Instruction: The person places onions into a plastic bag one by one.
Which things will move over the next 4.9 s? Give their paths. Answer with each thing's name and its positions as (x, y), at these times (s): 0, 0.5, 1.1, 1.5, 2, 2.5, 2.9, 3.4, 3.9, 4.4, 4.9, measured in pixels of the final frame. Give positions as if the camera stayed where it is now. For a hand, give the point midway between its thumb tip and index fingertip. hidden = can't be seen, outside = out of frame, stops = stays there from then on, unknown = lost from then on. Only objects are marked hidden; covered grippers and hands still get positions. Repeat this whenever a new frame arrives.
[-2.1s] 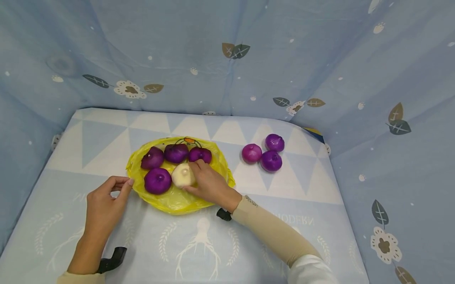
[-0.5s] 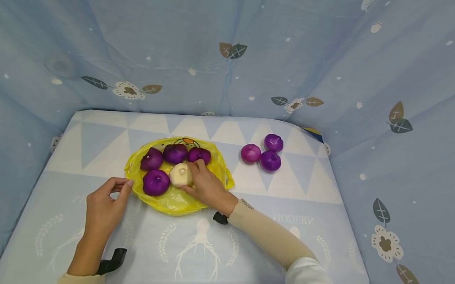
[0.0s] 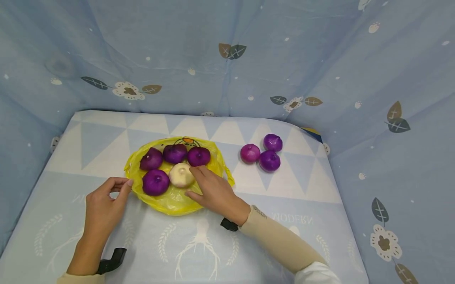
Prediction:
right hand: (185, 182) (203, 185) (237, 176) (255, 169) (273, 161) (272, 160) (271, 162) (270, 162) stops

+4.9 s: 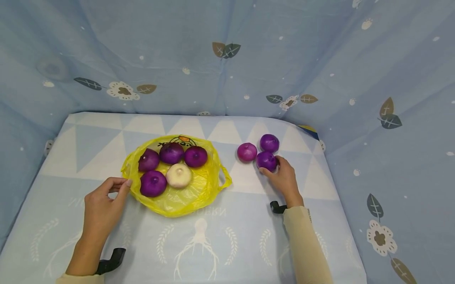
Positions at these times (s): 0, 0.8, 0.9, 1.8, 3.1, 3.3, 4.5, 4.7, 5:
purple onion: (267, 162) (267, 165) (267, 165) (267, 170) (246, 170) (234, 169) (194, 177) (196, 177) (200, 177)
right hand: (267, 163) (267, 165) (267, 166) (267, 172) (247, 173) (234, 172) (194, 178) (196, 179) (199, 181)

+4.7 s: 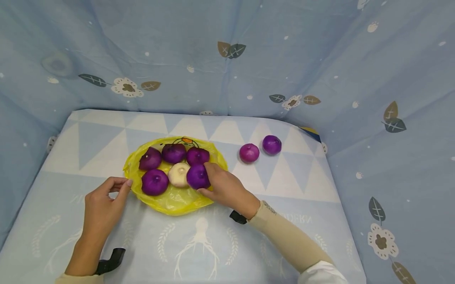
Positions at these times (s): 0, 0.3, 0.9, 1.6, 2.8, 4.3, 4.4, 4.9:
right hand: (198, 179) (201, 181) (203, 181) (203, 181) (204, 180) (244, 159) (246, 158) (246, 154)

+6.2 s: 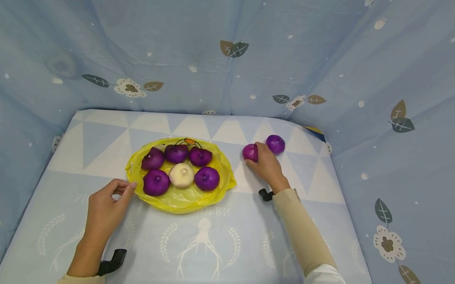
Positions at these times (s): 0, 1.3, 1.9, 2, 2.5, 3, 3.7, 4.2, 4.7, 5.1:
magenta onion: (252, 153) (255, 159) (249, 155) (243, 155) (214, 164) (188, 179) (171, 198) (167, 202) stops
left hand: (131, 188) (131, 189) (132, 189) (133, 190) (132, 190) (133, 191) (132, 193) (133, 195) stops
right hand: (249, 153) (254, 158) (246, 156) (241, 156) (211, 165) (185, 181) (167, 199) (165, 202) stops

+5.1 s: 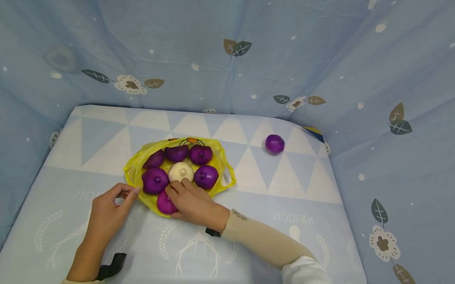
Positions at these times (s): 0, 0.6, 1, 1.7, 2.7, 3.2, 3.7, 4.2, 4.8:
right hand: (166, 203) (167, 202) (177, 192) (215, 173) (278, 140) (276, 143) stops

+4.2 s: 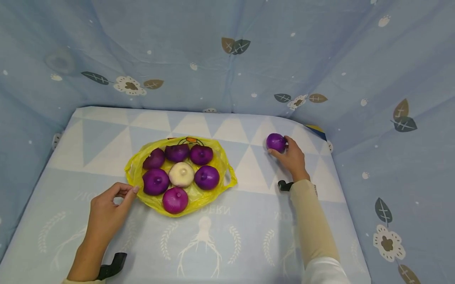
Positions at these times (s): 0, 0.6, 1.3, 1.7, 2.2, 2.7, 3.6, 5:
purple onion: (276, 143) (276, 143) (276, 146) (276, 147) (265, 145) (236, 153) (193, 187) (193, 196)
right hand: (276, 143) (276, 144) (276, 146) (276, 147) (266, 147) (238, 156) (195, 189) (195, 196)

